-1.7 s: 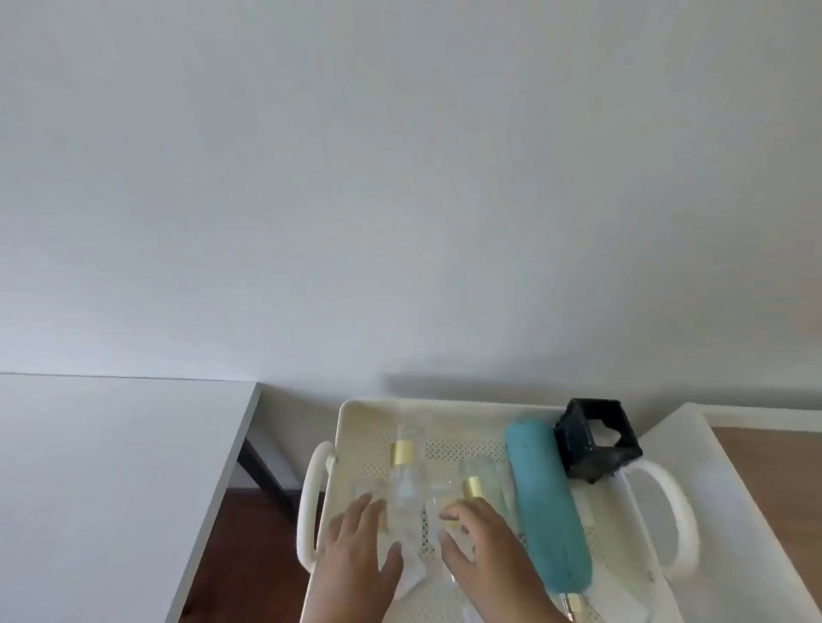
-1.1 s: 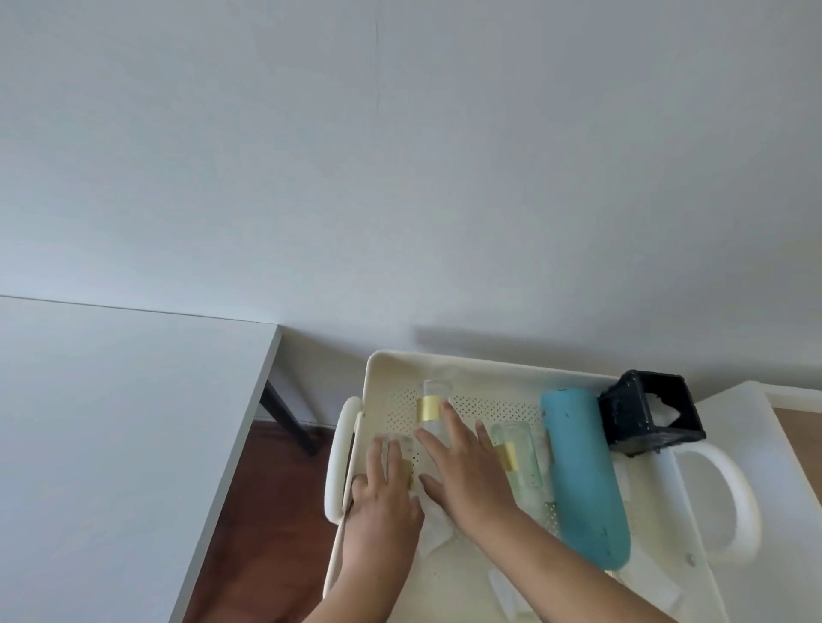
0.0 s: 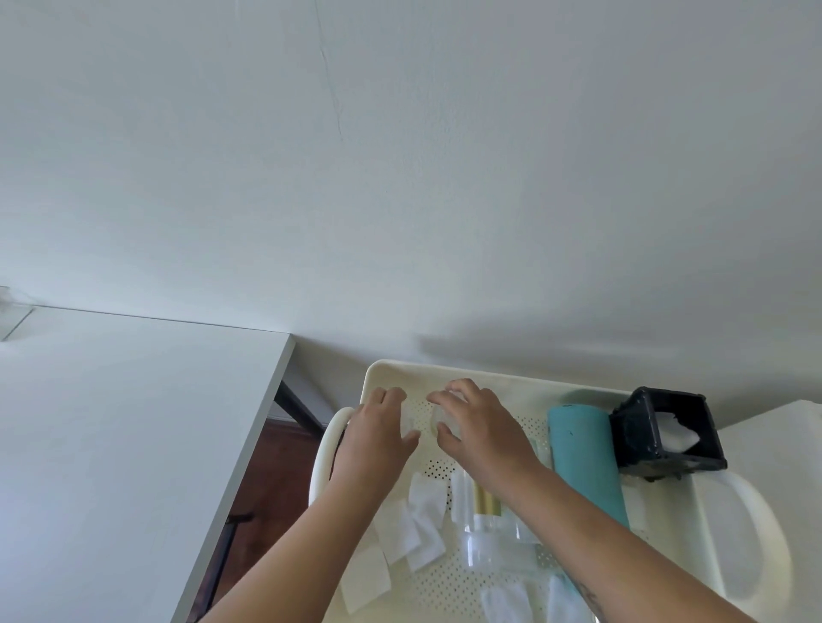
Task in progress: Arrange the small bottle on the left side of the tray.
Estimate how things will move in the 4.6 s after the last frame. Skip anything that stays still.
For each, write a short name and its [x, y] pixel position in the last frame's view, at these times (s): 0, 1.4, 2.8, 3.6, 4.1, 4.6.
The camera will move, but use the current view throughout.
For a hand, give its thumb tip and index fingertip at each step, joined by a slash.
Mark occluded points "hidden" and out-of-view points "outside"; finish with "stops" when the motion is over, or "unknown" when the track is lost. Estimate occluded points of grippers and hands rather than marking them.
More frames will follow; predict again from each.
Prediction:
small clear bottle with gold band: [406, 416] [404, 386] [395, 386] stops
small clear bottle with gold band: [443, 419] [438, 392] stops
small clear bottle with gold band: [485, 520] [485, 520] [473, 505] [481, 442] [486, 406] [485, 403]
small greenish bottle with gold band: hidden hidden [520, 478] [519, 437] [523, 417] [519, 406]
left hand: [418, 427]/[403, 393] [413, 405]/[391, 356] [477, 541]/[445, 500] [485, 438]/[487, 394] [466, 424]/[484, 395] [467, 414]/[482, 386]
right hand: [441, 422]/[429, 393] [453, 419]/[469, 374] [504, 531]/[507, 496] [519, 439]/[518, 403] [523, 431]/[530, 387] [518, 418]/[526, 375]

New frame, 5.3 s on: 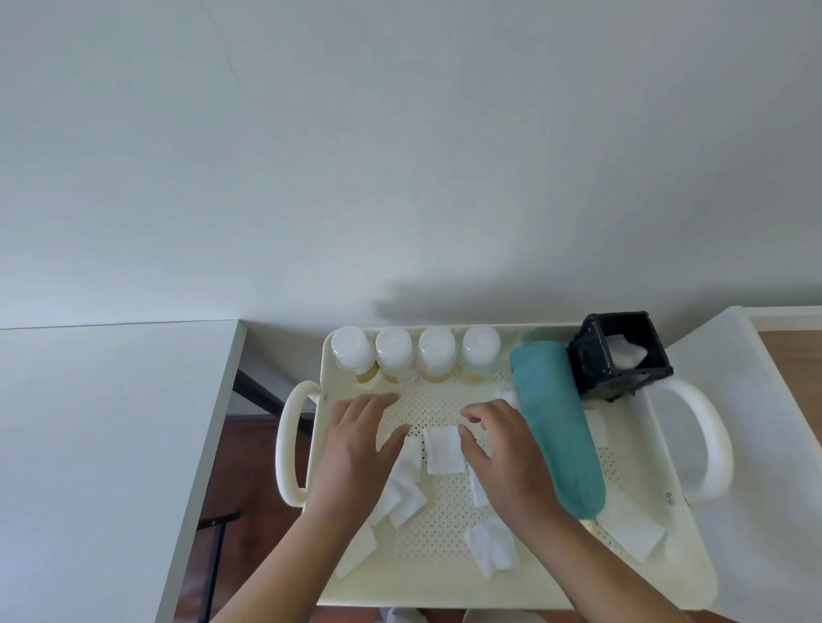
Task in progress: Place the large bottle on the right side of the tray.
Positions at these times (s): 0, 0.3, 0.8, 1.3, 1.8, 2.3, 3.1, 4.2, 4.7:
large teal bottle with gold cap: [560, 430] [560, 430] [560, 430] [553, 423] [558, 416] [565, 394] [560, 347] [551, 339] [550, 341]
left hand: [404, 430]/[397, 399] [398, 476]/[393, 449] [469, 495]/[468, 461] [520, 451]/[541, 395] [533, 462]/[566, 411] [549, 431]/[563, 367] [557, 379]/[557, 309] [549, 353]/[546, 296] [550, 356]/[543, 298]
right hand: [461, 430]/[460, 415] [458, 467]/[456, 450] [532, 484]/[541, 462] [538, 492]/[594, 443] [547, 482]/[601, 431] [573, 449]/[611, 390] [588, 341]/[589, 310] [566, 328]/[557, 285] [570, 326]/[567, 289]

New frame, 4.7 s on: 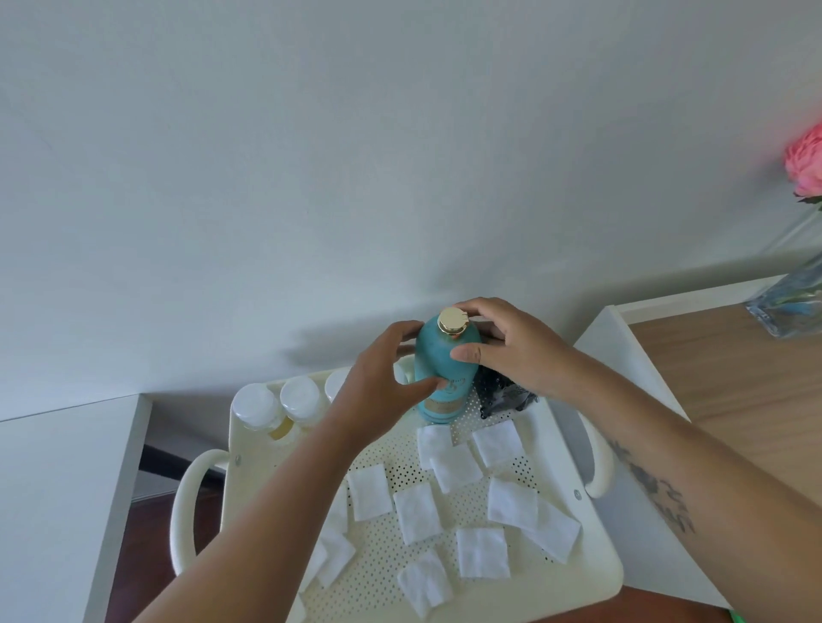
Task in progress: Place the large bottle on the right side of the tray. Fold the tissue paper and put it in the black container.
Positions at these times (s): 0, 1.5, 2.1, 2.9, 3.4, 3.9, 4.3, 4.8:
white square tissue pad: [370, 492] [370, 492] [362, 496] [487, 389] [508, 353] [516, 360] [516, 359] [532, 355]
white square tissue pad: [338, 510] [338, 510] [331, 507] [360, 442] [473, 422] [495, 424] [504, 408] [532, 400]
left hand: [442, 382]/[428, 329] [321, 510]/[310, 485] [318, 492]/[322, 482] [361, 446]/[354, 435] [458, 416]/[458, 407] [476, 416]/[478, 408] [484, 397]/[484, 390] [513, 386]/[511, 378]
right hand: [452, 352]/[446, 318] [369, 494]/[363, 463] [376, 485]/[375, 478] [503, 379]/[506, 365] [519, 351]/[523, 342] [506, 382]/[515, 384] [518, 355]/[515, 372] [535, 382]/[531, 387]

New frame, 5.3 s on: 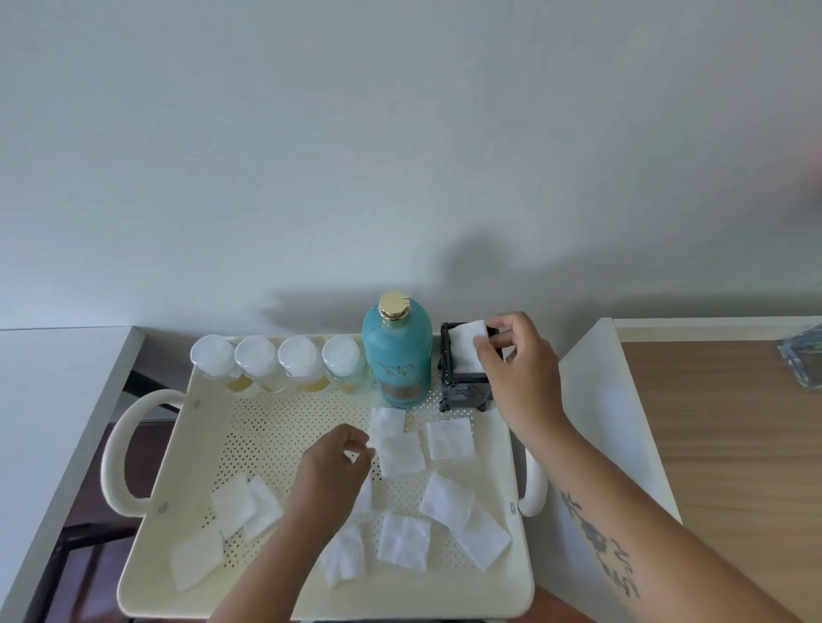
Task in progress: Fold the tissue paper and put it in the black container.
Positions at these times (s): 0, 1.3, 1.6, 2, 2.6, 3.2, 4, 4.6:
white square tissue pad: [362, 497] [358, 473] [398, 432] [434, 387] [461, 351] [462, 358] [455, 362] [460, 357]
white square tissue pad: [234, 504] [234, 504] [234, 504] [234, 504] [234, 498] [235, 493] [242, 499] [246, 487]
white square tissue pad: [263, 507] [263, 507] [263, 507] [263, 507] [263, 507] [263, 507] [263, 507] [273, 486]
left hand: [370, 449]/[368, 443] [353, 463]/[345, 464] [384, 425]/[378, 423] [397, 409]/[390, 393] [259, 479]/[256, 467] [227, 503]/[231, 471] [230, 503]/[229, 493] [234, 480]/[229, 480]
right hand: [481, 334]/[487, 327] [447, 365]/[466, 377] [430, 406]/[436, 393] [446, 380]/[446, 381] [476, 348]/[481, 347] [443, 373]/[471, 382] [460, 359]/[467, 357] [451, 372]/[469, 372]

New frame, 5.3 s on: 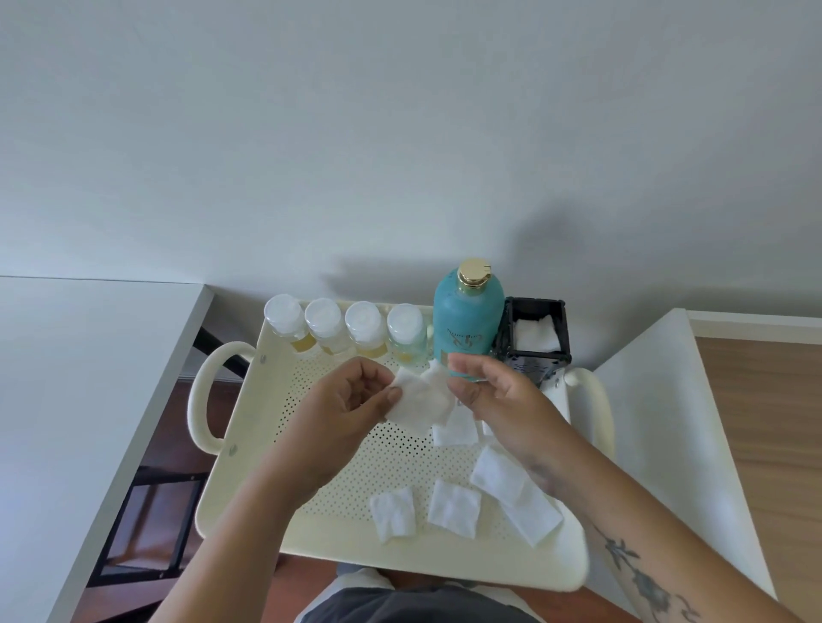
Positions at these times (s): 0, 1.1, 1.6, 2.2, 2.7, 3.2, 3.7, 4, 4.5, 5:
white square tissue pad: [414, 401] [464, 373] [472, 366] [485, 362] [520, 370] [535, 320] [531, 324] [530, 322] [532, 325] [537, 329]
white square tissue pad: [439, 390] [536, 323] [533, 326] [534, 328] [549, 328] hidden hidden hidden hidden hidden
white square tissue pad: [265, 491] [265, 491] [265, 491] [265, 491] [265, 491] [265, 491] [271, 476] [277, 487] [291, 483] [422, 404]
left hand: [396, 393]/[398, 391] [436, 367]/[442, 366] [444, 360]/[452, 359] [458, 352]/[467, 351] [495, 357]/[499, 352] [360, 419]/[364, 416] [272, 485]/[278, 461] [262, 483]/[273, 463] [279, 462]/[283, 459] [419, 390]/[415, 381]
right hand: [451, 380]/[443, 358] [553, 320]/[549, 302] [545, 320]/[541, 328] [525, 336]/[535, 361] [522, 363]/[522, 364] [548, 319]/[549, 310] [553, 323]/[545, 305] [519, 333]/[535, 350] [520, 331]/[536, 347] [468, 393]/[469, 368]

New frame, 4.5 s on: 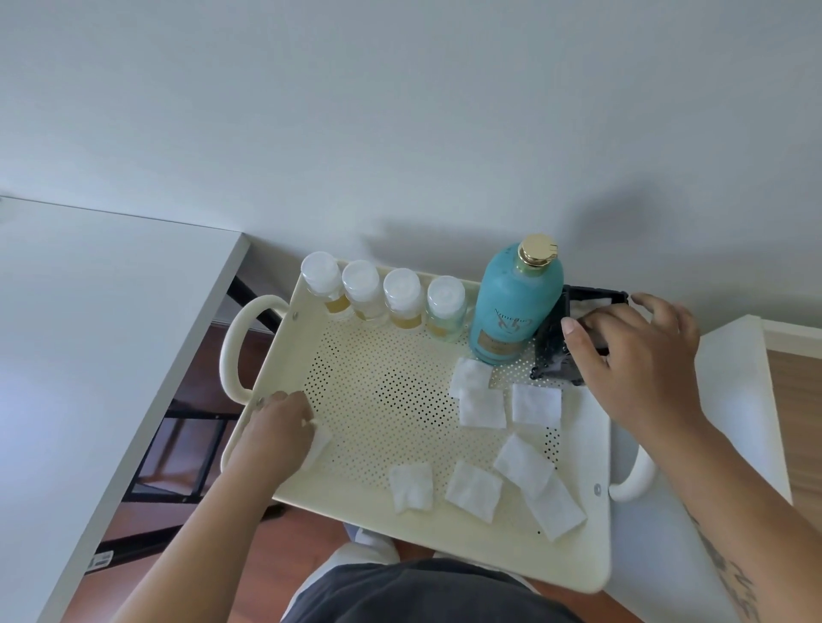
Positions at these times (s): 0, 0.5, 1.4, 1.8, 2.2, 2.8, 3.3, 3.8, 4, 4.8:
white square tissue pad: [315, 443] [465, 387] [593, 322] [591, 319] [591, 320] [603, 322] hidden hidden hidden hidden
white square tissue pad: [411, 488] [411, 488] [411, 488] [414, 487] [419, 476] [519, 374] [588, 343] [595, 322] stops
white square tissue pad: [474, 491] [474, 491] [474, 491] [474, 491] [474, 491] [474, 491] [474, 491] [481, 496] [483, 499] [501, 458]
left hand: [304, 420]/[307, 417] [458, 370]/[455, 360] [427, 463]/[420, 443] [413, 474]/[408, 456] [412, 461]/[409, 456] [505, 365]/[501, 358] [514, 377]/[505, 348] [475, 486]/[473, 457] [482, 492]/[480, 461] [489, 452]/[480, 448]
right hand: [575, 321]/[587, 339] [514, 382]/[517, 355] [609, 312]/[607, 325] [597, 338]/[595, 338] [579, 339]/[589, 343] [582, 346]/[583, 327] [608, 333]/[604, 337] [602, 297]/[598, 296] [621, 311]/[613, 312] [603, 343]/[602, 333]

